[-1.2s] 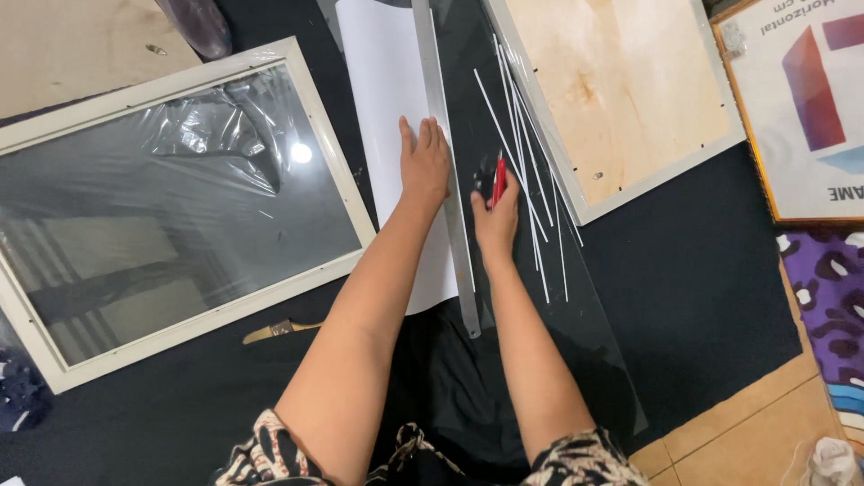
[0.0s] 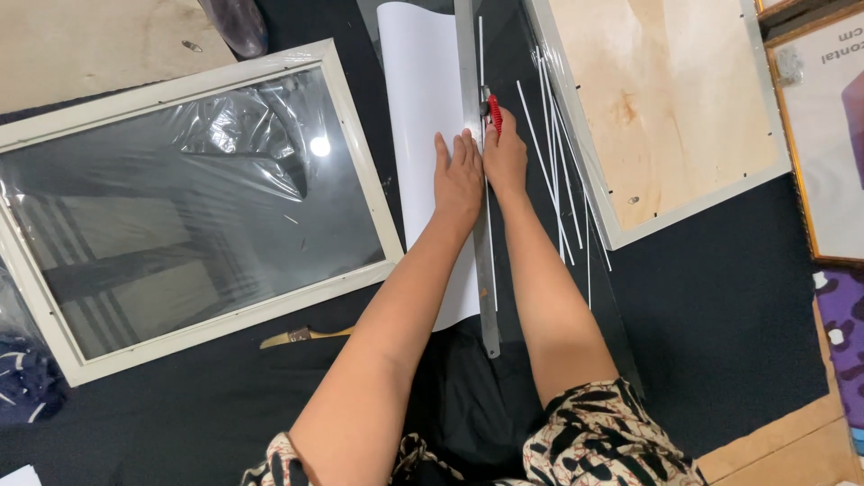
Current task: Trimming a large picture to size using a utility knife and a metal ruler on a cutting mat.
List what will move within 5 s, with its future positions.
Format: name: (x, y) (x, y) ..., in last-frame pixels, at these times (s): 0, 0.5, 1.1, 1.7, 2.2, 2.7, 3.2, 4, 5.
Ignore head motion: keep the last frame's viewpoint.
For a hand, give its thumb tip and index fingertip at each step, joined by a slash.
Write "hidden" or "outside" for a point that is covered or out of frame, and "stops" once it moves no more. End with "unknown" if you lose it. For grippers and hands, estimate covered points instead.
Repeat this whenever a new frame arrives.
red utility knife: (494, 113) (490, 134) (494, 192) (493, 214) (502, 266) (495, 182) (492, 180) (527, 207) (494, 209)
left hand: (473, 174)/(476, 143) (471, 174)/(477, 143) (466, 182)/(476, 145) (464, 185)/(476, 148) (463, 194)/(476, 146) (467, 183)/(476, 146) (469, 183)/(476, 147) (467, 183)/(476, 148) (464, 188)/(476, 149)
right hand: (491, 125)/(495, 108) (488, 148)/(493, 127) (493, 209)/(499, 186) (492, 233)/(499, 211) (501, 279)/(507, 256) (490, 197)/(499, 173) (489, 195)/(496, 173) (521, 221)/(530, 202) (492, 224)/(498, 204)

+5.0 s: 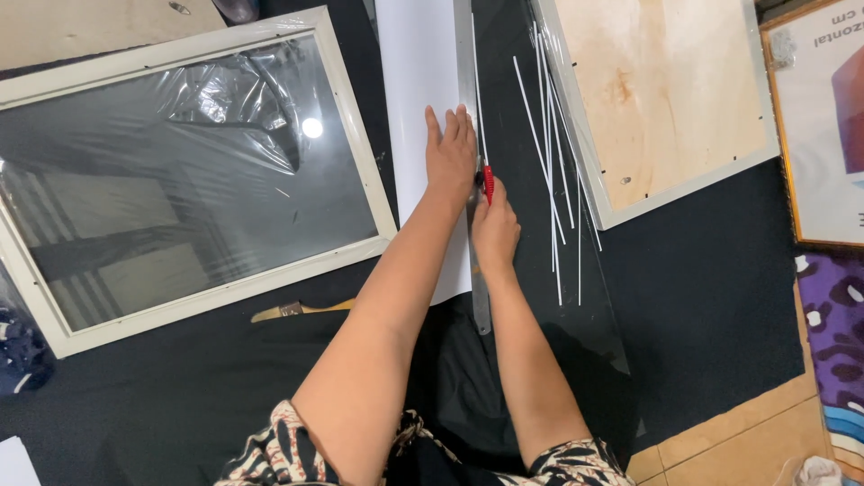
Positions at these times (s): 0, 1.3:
red utility knife: (487, 184) (539, 212)
thin white paper strip: (485, 149) (535, 135)
right hand: (485, 199)/(492, 179) (526, 223)/(548, 205)

